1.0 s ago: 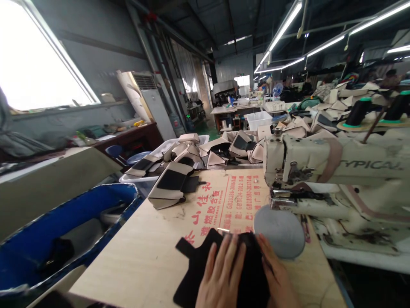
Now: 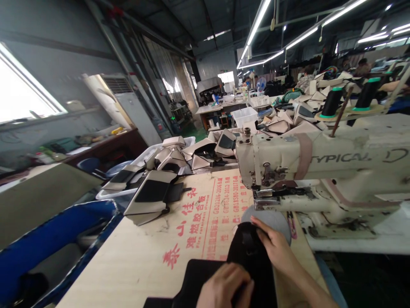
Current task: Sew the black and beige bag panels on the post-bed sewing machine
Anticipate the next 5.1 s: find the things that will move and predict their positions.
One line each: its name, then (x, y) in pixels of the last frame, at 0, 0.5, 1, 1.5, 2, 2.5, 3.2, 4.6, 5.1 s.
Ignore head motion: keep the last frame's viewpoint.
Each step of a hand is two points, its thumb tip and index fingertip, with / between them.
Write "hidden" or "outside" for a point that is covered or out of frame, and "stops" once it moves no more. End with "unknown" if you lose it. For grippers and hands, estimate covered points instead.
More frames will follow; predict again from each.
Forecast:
black and beige bag panel with buckle: (237, 274) (249, 268) (247, 254) (251, 261) (244, 263) (245, 271) (240, 265) (227, 214) (227, 214)
right hand: (258, 232)/(251, 220) (271, 227)/(261, 215) (267, 229)/(259, 220) (266, 236)/(257, 237) (261, 230)/(257, 226) (263, 224)/(259, 225) (261, 224)/(258, 225) (253, 200)/(248, 201) (253, 200)/(251, 204)

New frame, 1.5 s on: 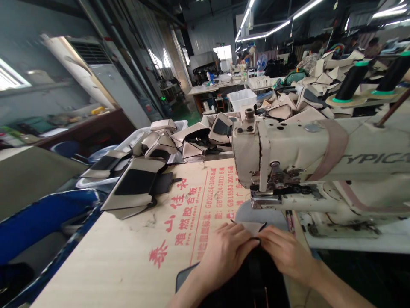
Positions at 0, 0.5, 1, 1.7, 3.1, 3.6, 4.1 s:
black and beige bag panel with buckle: (247, 282) (238, 284) (240, 298) (233, 285) (217, 219) (218, 219) (210, 222)
left hand: (254, 242)/(250, 247) (252, 227)/(241, 238) (244, 243)/(252, 232) (234, 234)/(250, 226) unknown
right hand: (265, 247)/(254, 247) (260, 241)/(254, 235) (262, 234)/(257, 234) (260, 232)/(255, 232) (250, 202)/(243, 201) (251, 202)/(248, 205) (253, 207)/(247, 206)

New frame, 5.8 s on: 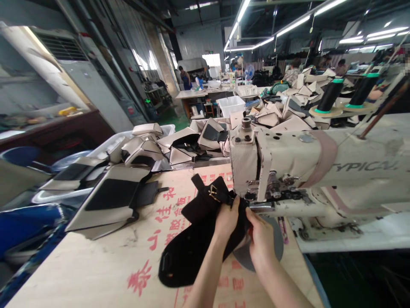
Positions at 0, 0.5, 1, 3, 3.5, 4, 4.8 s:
black and beige bag panel with buckle: (204, 235) (205, 236) (206, 240) (205, 222) (201, 220) (153, 261) (125, 258)
left hand: (238, 198)/(239, 201) (239, 198)/(240, 200) (239, 201)/(239, 203) (237, 195)/(238, 199) (229, 195)/(231, 204) (193, 229)/(192, 226) (169, 246)/(170, 239)

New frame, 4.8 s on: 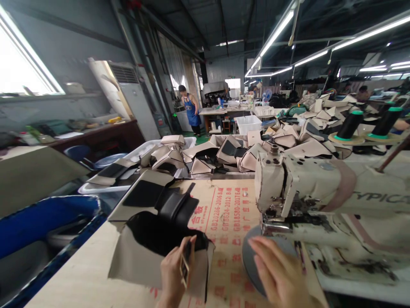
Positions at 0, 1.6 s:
left hand: (197, 242)/(196, 236) (264, 230)/(263, 243)

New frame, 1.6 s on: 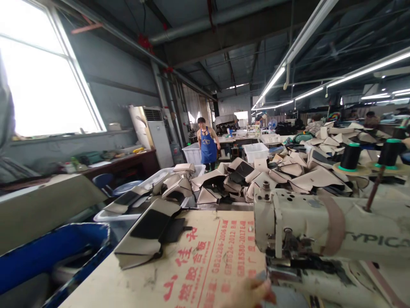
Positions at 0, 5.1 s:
left hand: (269, 275)/(270, 293) outside

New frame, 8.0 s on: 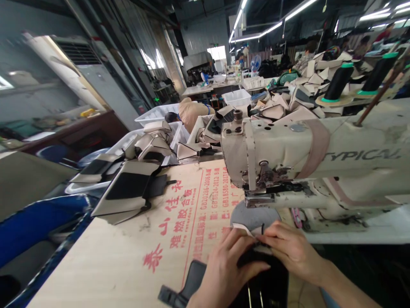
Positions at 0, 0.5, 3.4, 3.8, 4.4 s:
black and beige bag panel with buckle: (253, 282) (247, 279) (206, 221) (207, 207) (201, 212)
left hand: (265, 266)/(261, 246) (256, 226)/(247, 242) unknown
right hand: (268, 249)/(256, 243) (263, 245)/(265, 244) (249, 198)/(240, 203) (247, 199)/(240, 201) (246, 201)/(240, 203)

